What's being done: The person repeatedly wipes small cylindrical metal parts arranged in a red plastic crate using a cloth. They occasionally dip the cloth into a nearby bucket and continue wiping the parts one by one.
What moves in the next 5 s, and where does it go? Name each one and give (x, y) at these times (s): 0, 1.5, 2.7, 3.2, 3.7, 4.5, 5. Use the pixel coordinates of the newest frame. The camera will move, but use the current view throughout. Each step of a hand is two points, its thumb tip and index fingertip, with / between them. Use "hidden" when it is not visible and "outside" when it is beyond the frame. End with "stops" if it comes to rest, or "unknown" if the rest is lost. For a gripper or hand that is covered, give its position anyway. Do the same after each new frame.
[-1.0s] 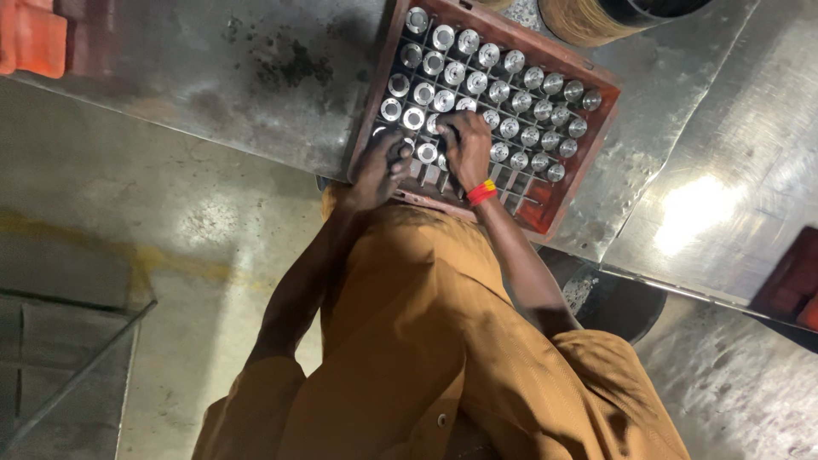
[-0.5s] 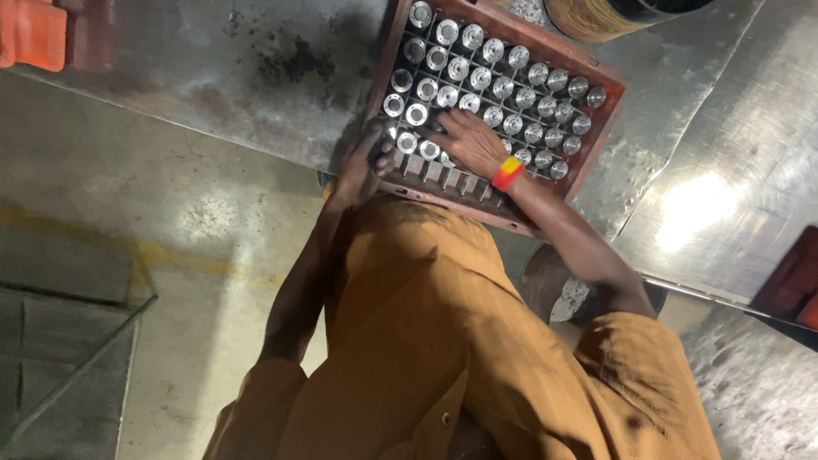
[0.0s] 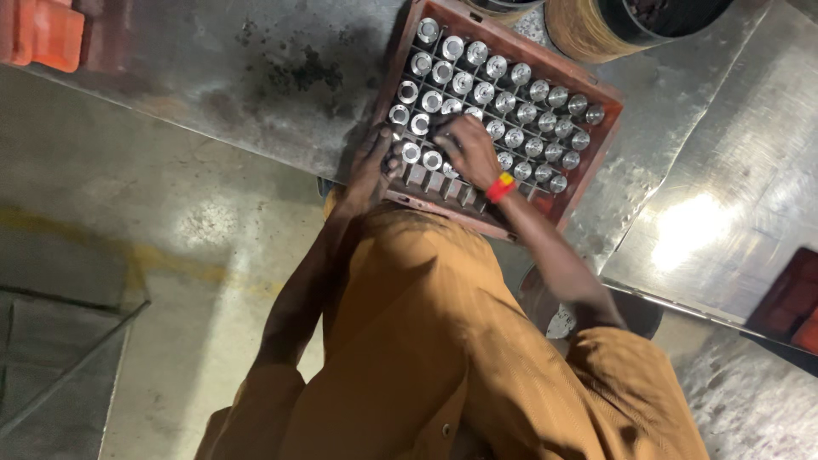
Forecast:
small dark wiping cloth: (440, 128) (468, 109) (470, 101) (489, 58) (475, 170) (455, 173) (466, 146)
left hand: (386, 134)/(393, 130) (412, 132)/(422, 123) (413, 111)/(418, 113) (409, 115)/(424, 118) (413, 139)/(419, 145) (441, 154)/(441, 145) (420, 142)/(425, 146)
right hand: (440, 141)/(441, 131) (453, 108)/(456, 102) (454, 96)/(456, 89) (476, 52)/(483, 48) (459, 168)/(466, 161) (448, 171)/(450, 159) (454, 142)/(461, 138)

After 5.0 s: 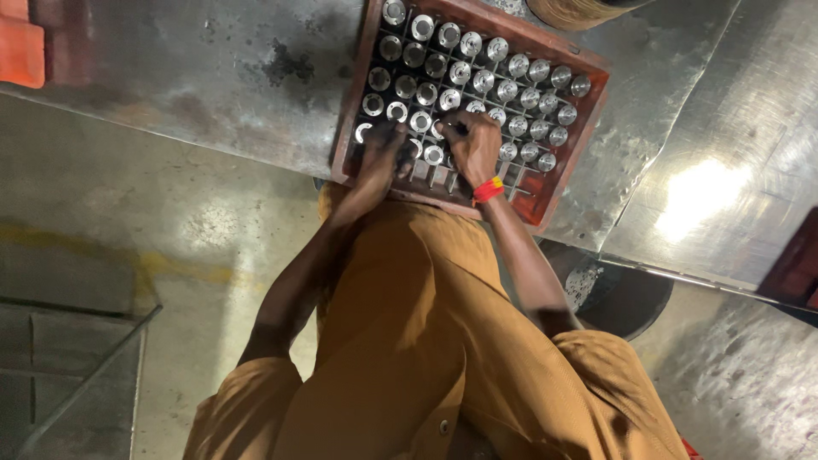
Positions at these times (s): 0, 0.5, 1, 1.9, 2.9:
small dark wiping cloth: (452, 128) (463, 125) (469, 99) hidden hidden
left hand: (404, 128)/(411, 131) (425, 136)/(423, 123) (393, 125)/(383, 110) (367, 54)/(339, 64) (370, 58)/(346, 72)
right hand: (440, 124)/(447, 120) (445, 125)/(450, 113) (458, 88)/(464, 83) outside (541, 9)/outside

